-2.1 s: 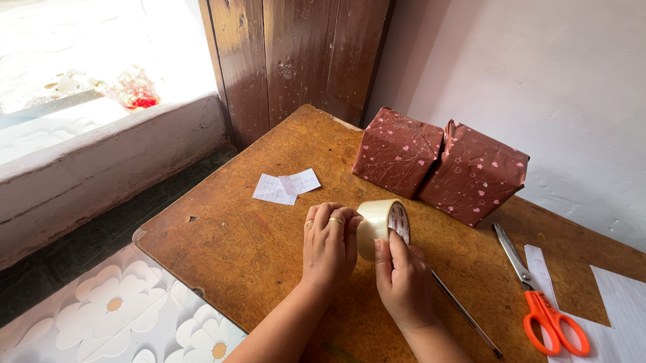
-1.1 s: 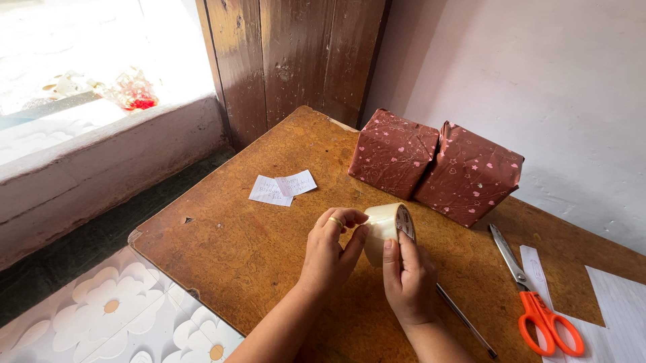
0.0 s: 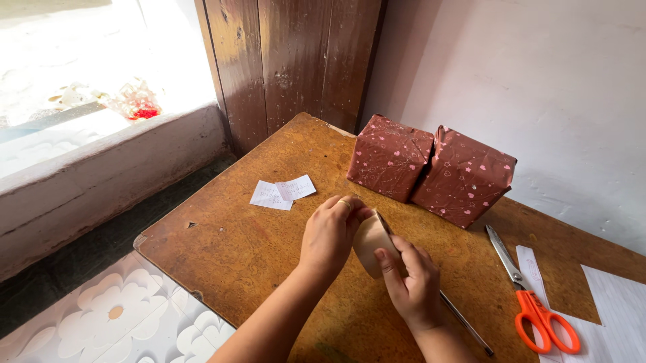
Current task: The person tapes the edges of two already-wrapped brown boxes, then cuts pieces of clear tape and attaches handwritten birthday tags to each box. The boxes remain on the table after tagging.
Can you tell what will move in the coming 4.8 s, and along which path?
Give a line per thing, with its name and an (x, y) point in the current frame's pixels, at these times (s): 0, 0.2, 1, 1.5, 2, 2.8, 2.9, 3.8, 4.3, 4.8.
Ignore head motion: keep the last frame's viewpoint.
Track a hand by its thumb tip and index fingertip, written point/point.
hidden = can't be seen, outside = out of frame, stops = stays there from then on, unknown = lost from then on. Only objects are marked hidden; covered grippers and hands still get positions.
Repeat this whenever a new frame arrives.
roll of clear tape: (376, 243) (374, 248) (378, 253) (383, 255) (380, 250) (387, 256) (388, 257) (398, 257) (391, 251) (387, 251)
left hand: (368, 211)/(361, 209) (367, 214)/(358, 214) (360, 208)/(351, 214) (361, 198)/(353, 211) (362, 195)/(350, 198) (377, 189)/(365, 190) (383, 188)/(371, 188) (405, 189)/(400, 185) (396, 180)/(389, 178) (398, 178)/(394, 177)
right hand: (380, 251)/(387, 237) (380, 250)/(386, 236) (378, 241)/(384, 234) (390, 238)/(389, 238) (362, 260)/(389, 231) (368, 256)/(399, 237) (368, 258)/(399, 235) (380, 278)/(424, 244) (380, 278)/(423, 241) (467, 272)/(474, 265)

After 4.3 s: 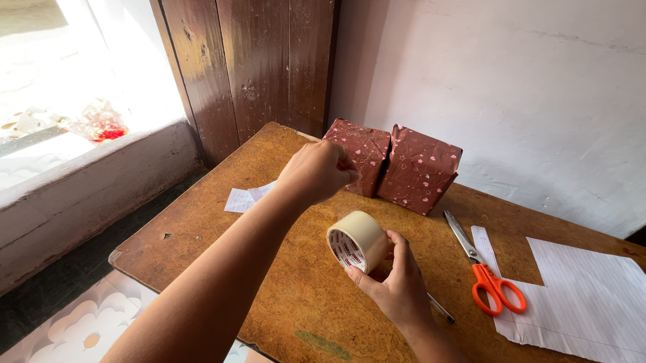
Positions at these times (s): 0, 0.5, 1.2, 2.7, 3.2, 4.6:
roll of clear tape: (357, 242) (353, 242) (333, 225) (330, 239) (324, 241) (325, 246)
orange-handled scissors: (479, 266) (479, 266) (483, 267) (405, 229) (404, 231) (417, 237)
left hand: (356, 177)/(349, 176) (356, 175)/(354, 174) (353, 176)/(352, 173) (354, 182)/(354, 179) (354, 180)/(355, 178) (339, 157)/(340, 144)
right hand: (349, 268)/(386, 231) (429, 256)/(436, 250) (494, 294)/(512, 261) (415, 269)/(412, 227) (421, 257)/(412, 227) (429, 264)/(423, 231)

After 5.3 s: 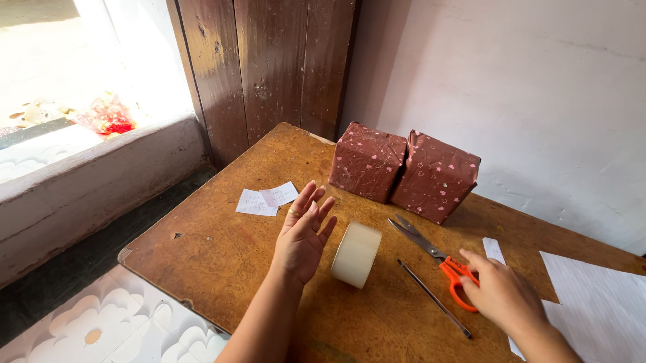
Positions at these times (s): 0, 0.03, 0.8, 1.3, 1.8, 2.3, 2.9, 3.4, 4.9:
piece of clear tape: (329, 197) (329, 197) (384, 189) (373, 187) (373, 192) (369, 194) (361, 193) (370, 200) (375, 202)
left hand: (313, 207)/(312, 185) (313, 207)/(312, 185) (340, 211)/(350, 187) (352, 218)/(359, 194) (357, 226)/(361, 198) (359, 226)/(362, 196) (350, 220)/(354, 193) (357, 221)/(362, 200) (272, 199)/(265, 201)
right hand: (461, 277)/(463, 249) (456, 272)/(457, 247) (400, 192)/(378, 196) (388, 201)/(390, 193) (379, 203)/(384, 199) (373, 211)/(373, 202) (368, 215)/(371, 205) (381, 214)/(377, 213) (401, 210)/(382, 213)

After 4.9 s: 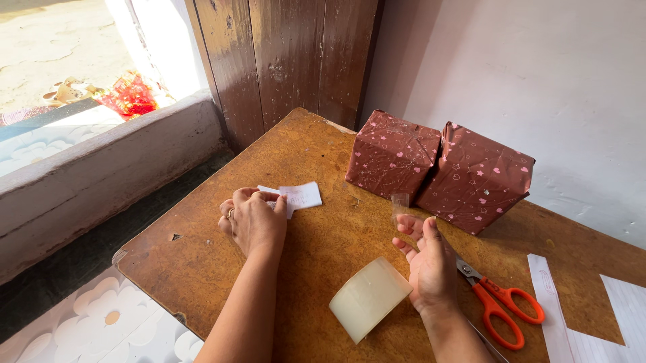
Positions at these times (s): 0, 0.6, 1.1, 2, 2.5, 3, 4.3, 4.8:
roll of clear tape: (369, 299) (369, 299) (369, 299) (369, 299) (369, 299) (369, 299) (370, 309) (530, 287)
handwritten paper birthday tag: (301, 196) (361, 196) (381, 209) (390, 222) (390, 220) (385, 213) (430, 215) outside
piece of clear tape: (401, 206) (411, 194) (409, 192) hidden hidden hidden hidden hidden
left hand: (283, 198)/(276, 199) (333, 196)/(337, 197) (353, 201)/(355, 202) (368, 209)/(365, 203) (371, 210)/(367, 198) (368, 205)/(368, 200) (347, 201)/(344, 188) (366, 215)/(354, 193)
right hand: (433, 219)/(409, 218) (431, 216)/(411, 210) (401, 223)/(408, 208) (391, 232)/(392, 224) (395, 228)/(393, 224) (400, 226)/(394, 228) (393, 295)/(430, 233) (548, 273)/outside

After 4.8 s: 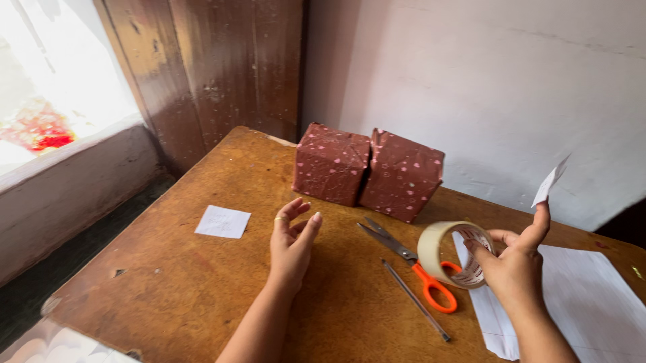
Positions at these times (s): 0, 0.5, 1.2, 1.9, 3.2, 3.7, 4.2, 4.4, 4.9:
handwritten paper birthday tag: (550, 182) (553, 188) (429, 113) (420, 117) (345, 203) (341, 208) stops
brown wrapped gift box: (331, 164) (331, 164) (335, 151) (324, 168) (347, 235) stops
left hand: (316, 218)/(303, 199) (339, 195)/(286, 178) (362, 190)/(293, 144) (354, 210)/(278, 166) (301, 214)/(307, 196) (313, 227)/(325, 199) (321, 235)/(335, 210) stops
right hand: (469, 242)/(539, 204) (483, 231)/(545, 206) (389, 179)/(436, 130) (393, 179)/(432, 130) (363, 198)/(362, 206) (354, 201)/(355, 209) (352, 204)/(358, 214) (352, 205)/(361, 214) (370, 199)/(380, 198)

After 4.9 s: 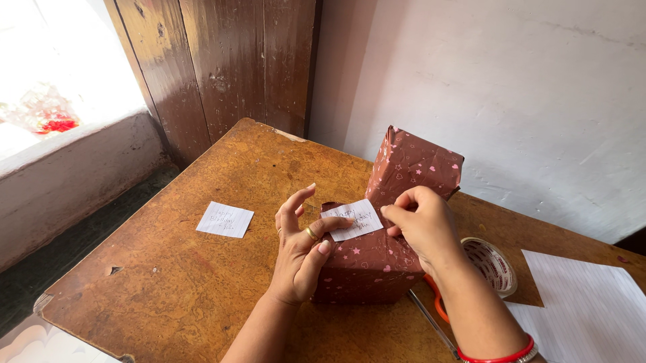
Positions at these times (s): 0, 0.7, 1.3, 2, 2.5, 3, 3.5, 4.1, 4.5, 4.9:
handwritten paper birthday tag: (351, 220) (353, 221) (352, 220) (352, 220) (352, 220) (352, 220) (352, 220) (335, 199) (323, 161) (310, 144)
brown wrapped gift box: (365, 257) (365, 257) (365, 257) (365, 257) (365, 257) (365, 257) (367, 263) (347, 223) (336, 184) (322, 163)
left hand: (331, 246)/(346, 222) (331, 248)/(338, 216) (330, 246)/(342, 222) (326, 245)/(331, 210) (326, 247)/(313, 193) (325, 249)/(310, 193) (322, 246)/(308, 197) (293, 222)/(303, 188) (332, 203)/(292, 162) (328, 196)/(281, 154)
right hand: (383, 207)/(394, 206) (346, 252)/(352, 206) (339, 264)/(354, 208) (351, 273)/(380, 200) (362, 282)/(371, 203) (360, 283)/(370, 196) (381, 292)/(412, 191) (358, 266)/(386, 207) (350, 228)/(364, 201) (396, 182)/(421, 161)

